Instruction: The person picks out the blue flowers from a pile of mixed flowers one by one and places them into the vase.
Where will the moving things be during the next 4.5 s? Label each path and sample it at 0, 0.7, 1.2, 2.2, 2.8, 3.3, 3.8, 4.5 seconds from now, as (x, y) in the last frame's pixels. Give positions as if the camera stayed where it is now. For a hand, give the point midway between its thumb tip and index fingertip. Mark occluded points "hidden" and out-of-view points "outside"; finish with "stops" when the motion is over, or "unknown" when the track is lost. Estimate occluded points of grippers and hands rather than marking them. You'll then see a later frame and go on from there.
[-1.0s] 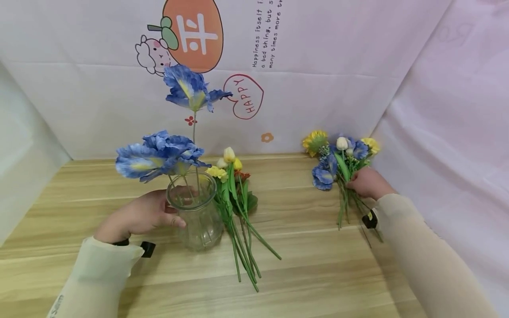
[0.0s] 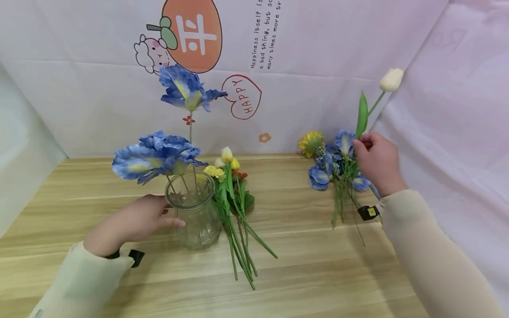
white tulip with green leaves: (362, 131) (281, 154) (242, 180) (229, 194) stops
blue iris flower: (346, 157) (346, 157) (346, 157) (346, 157) (346, 157) (346, 157) (351, 159) (358, 131)
left hand: (190, 212) (240, 239) (251, 238) (240, 239) (195, 259) (188, 206) (195, 207) (196, 209)
right hand: (360, 141) (277, 169) (243, 201) (234, 219) (282, 193) (359, 187) (362, 190) (352, 162)

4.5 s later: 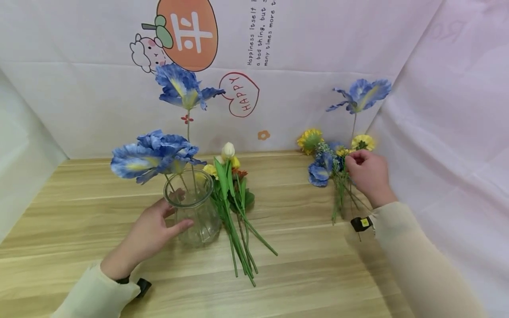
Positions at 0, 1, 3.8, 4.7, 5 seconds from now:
blue iris flower: (355, 125) (212, 162) (159, 185) stops
yellow carnation: (361, 148) (361, 148) (361, 148) (361, 148) (356, 163)
left hand: (195, 207) (227, 199) (193, 197) (195, 204) (196, 204)
right hand: (351, 157) (231, 222) (203, 201) unknown

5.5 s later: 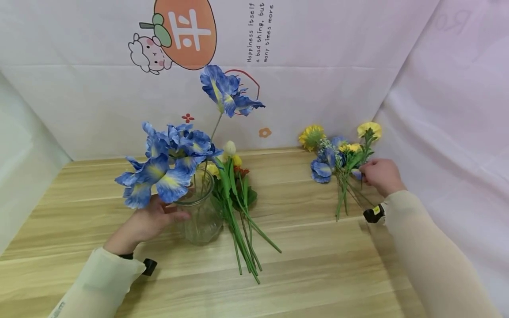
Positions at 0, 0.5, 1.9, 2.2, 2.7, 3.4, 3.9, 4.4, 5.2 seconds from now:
yellow carnation: (363, 157) (335, 141) (249, 184) stops
large yellow sunflower: (319, 146) (319, 146) (319, 146) (319, 146) (319, 146) (319, 145) (330, 136) (319, 130) (246, 166)
right hand: (366, 172) (333, 164) (251, 205) (266, 194) (324, 180) (354, 186) (360, 180) (329, 174) (257, 212)

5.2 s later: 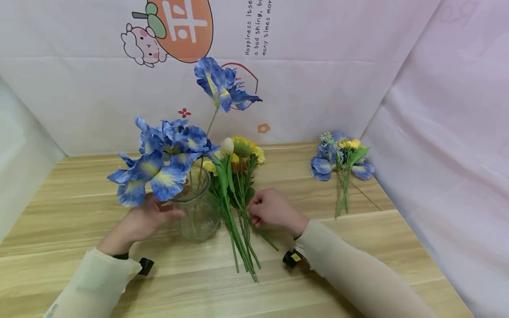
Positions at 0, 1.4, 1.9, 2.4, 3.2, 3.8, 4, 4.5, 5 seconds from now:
small yellow sunflower: (346, 160) (346, 160) (347, 160) (359, 158) (327, 151) (249, 175) (242, 185) (254, 186) (254, 186)
right hand: (254, 209) (354, 196) (361, 195) (363, 190) (323, 188) (261, 228) (255, 236) (257, 231) (269, 221)

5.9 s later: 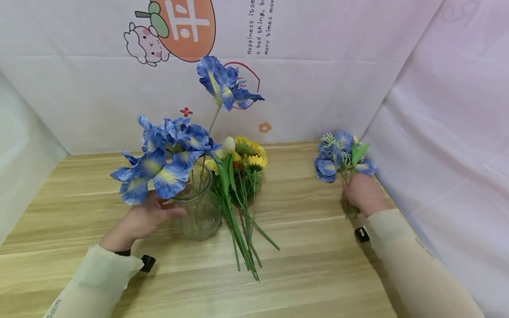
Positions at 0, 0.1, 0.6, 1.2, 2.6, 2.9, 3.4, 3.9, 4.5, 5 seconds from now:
cream tulip with green leaves: (355, 160) (355, 159) (355, 158) hidden (339, 110) (270, 137) (214, 177) (241, 197) (244, 189) (242, 188)
left hand: (194, 197) (194, 198) (195, 198) (192, 198) (200, 258) (229, 238) (231, 211) (247, 219) (249, 226) (199, 251)

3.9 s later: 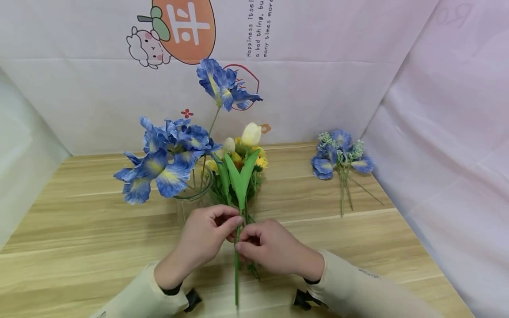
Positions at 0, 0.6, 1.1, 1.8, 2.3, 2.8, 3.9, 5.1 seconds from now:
sprig of tiny white flowers: (340, 159) (340, 159) (340, 159) (342, 158) (346, 156) (344, 153) (264, 156) (246, 177)
left hand: (248, 218) (250, 225) (201, 250) (194, 203) (194, 203) (194, 204) (191, 197) (192, 197)
right hand: (243, 249) (256, 223) (262, 213) (354, 193) (351, 186) (346, 183) (271, 205) (258, 222)

